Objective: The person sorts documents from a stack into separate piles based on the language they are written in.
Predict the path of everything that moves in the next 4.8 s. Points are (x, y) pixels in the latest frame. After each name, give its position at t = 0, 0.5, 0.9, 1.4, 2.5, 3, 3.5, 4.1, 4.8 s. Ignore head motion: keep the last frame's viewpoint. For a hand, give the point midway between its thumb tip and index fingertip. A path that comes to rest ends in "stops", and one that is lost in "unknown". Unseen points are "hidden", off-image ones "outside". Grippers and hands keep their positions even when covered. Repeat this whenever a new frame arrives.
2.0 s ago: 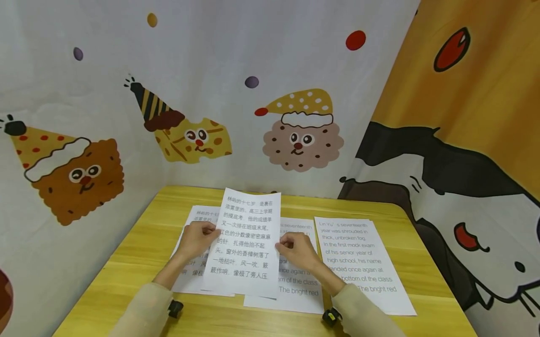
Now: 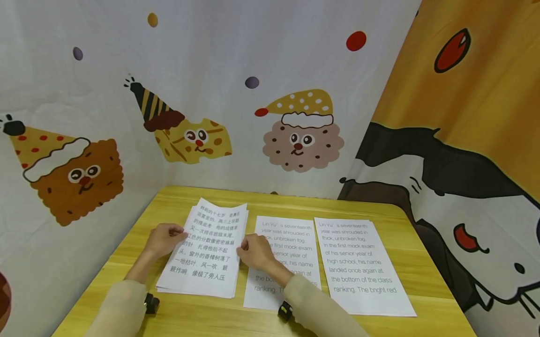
left hand: (184, 235) (183, 236) (182, 239) (182, 239) (196, 228) (221, 232) (242, 237) (258, 245) (258, 252)
right hand: (239, 253) (239, 252) (240, 252) (240, 251) (246, 245) (262, 246) (285, 249) (309, 256) (316, 260)

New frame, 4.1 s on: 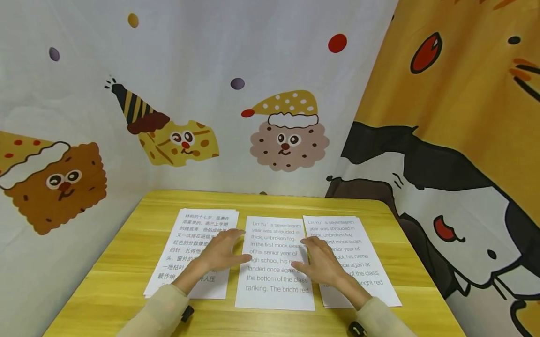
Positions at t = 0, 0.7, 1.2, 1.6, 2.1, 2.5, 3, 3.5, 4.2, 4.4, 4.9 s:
left hand: (248, 245) (248, 252) (248, 257) (248, 260) (249, 259) (249, 262) (249, 262) (246, 264) (247, 266) (246, 265) (246, 260)

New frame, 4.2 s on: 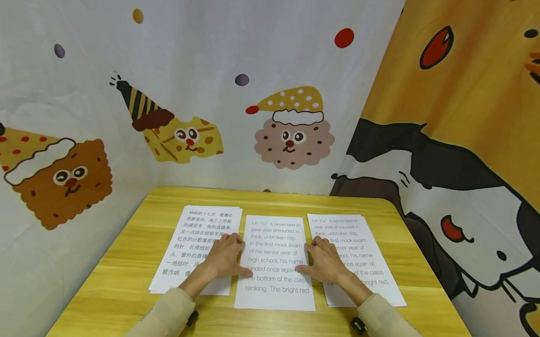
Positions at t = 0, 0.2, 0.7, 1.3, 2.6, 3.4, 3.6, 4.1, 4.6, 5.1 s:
right hand: (301, 259) (301, 260) (304, 254) (304, 255) (303, 265) (303, 261) (303, 259) (303, 258) (305, 251) (308, 251)

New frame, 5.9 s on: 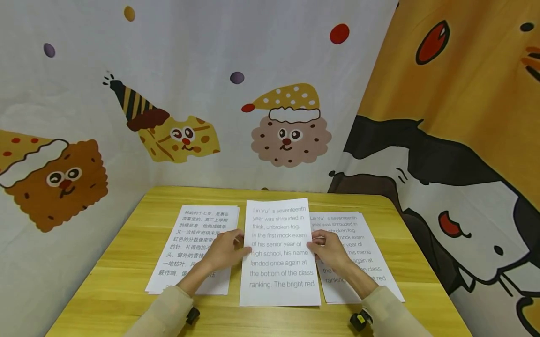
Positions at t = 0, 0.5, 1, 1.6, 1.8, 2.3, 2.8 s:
white sheet with English text: (279, 250) (284, 247) (307, 244) (341, 248) (346, 249) (348, 251) (350, 253)
left hand: (251, 246) (255, 244) (279, 244) (311, 248) (316, 248) stops
right hand: (310, 242) (315, 241) (339, 239) (371, 239) (375, 238) (376, 240) (378, 244)

